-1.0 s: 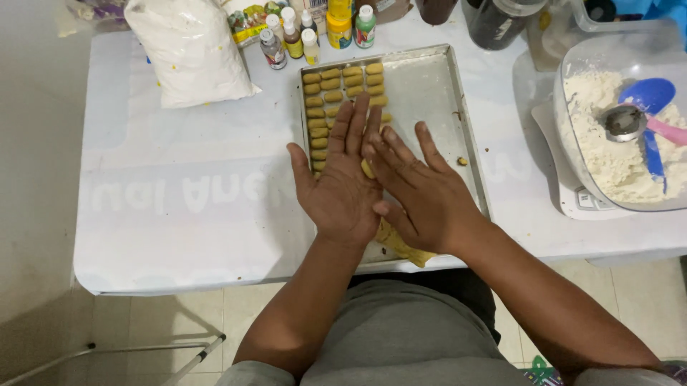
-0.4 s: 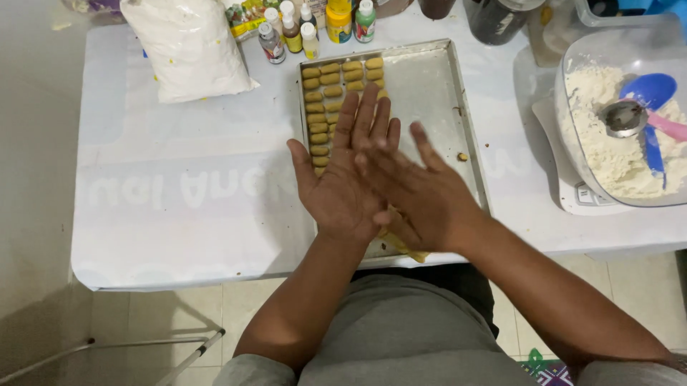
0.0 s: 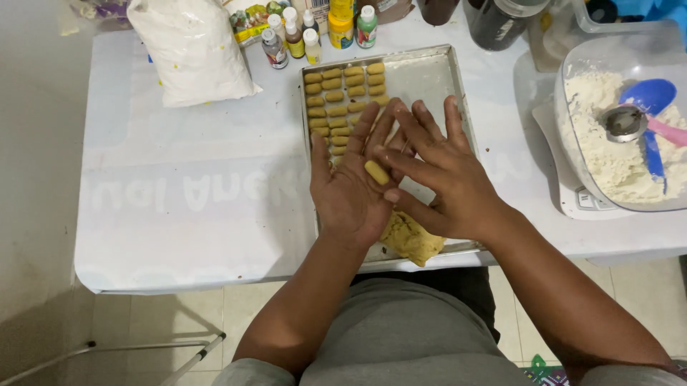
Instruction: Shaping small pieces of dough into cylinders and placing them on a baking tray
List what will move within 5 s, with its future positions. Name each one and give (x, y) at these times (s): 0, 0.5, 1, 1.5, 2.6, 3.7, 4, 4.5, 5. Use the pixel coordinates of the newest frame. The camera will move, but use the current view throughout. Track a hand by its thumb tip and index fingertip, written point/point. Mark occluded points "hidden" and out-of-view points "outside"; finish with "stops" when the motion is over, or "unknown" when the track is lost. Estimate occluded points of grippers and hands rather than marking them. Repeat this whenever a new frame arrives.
small yellow dough cylinder: (377, 172) (380, 163) (394, 169) (389, 170) (388, 168) (388, 168) hidden hidden hidden
left hand: (317, 131)/(375, 105) (311, 131)/(371, 94) (233, 150)/(273, 107) (239, 158)/(275, 123) (220, 164)/(256, 125) (306, 145)/(351, 114) (309, 141)/(359, 106) (348, 146)/(409, 124) (322, 148)/(380, 116)
right hand: (386, 189)/(375, 150) (383, 179)/(386, 156) (405, 177)/(399, 165) (402, 179)/(396, 165) (402, 230)/(403, 221) (364, 257)/(332, 201) (383, 239)/(358, 186) (389, 223)/(362, 174) (372, 273)/(353, 219)

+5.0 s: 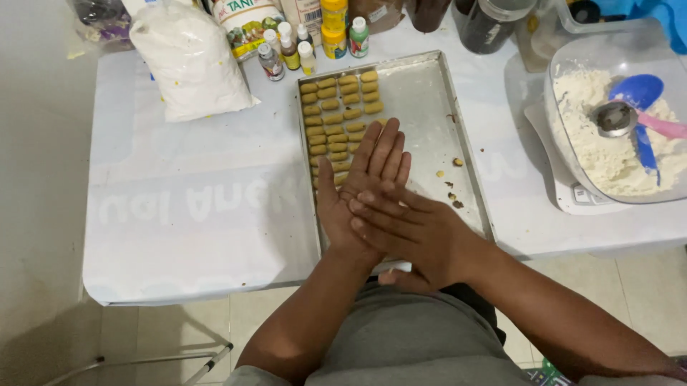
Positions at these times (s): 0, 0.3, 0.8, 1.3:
small yellow dough cylinder: hidden hidden (378, 187) (355, 203)
left hand: (322, 157)/(377, 124) (324, 164)/(382, 133) (317, 180)/(379, 143) (296, 175)/(352, 124)
right hand: (375, 277)/(354, 224) (370, 285)/(350, 226) (388, 223)/(381, 172) (362, 218)/(366, 188)

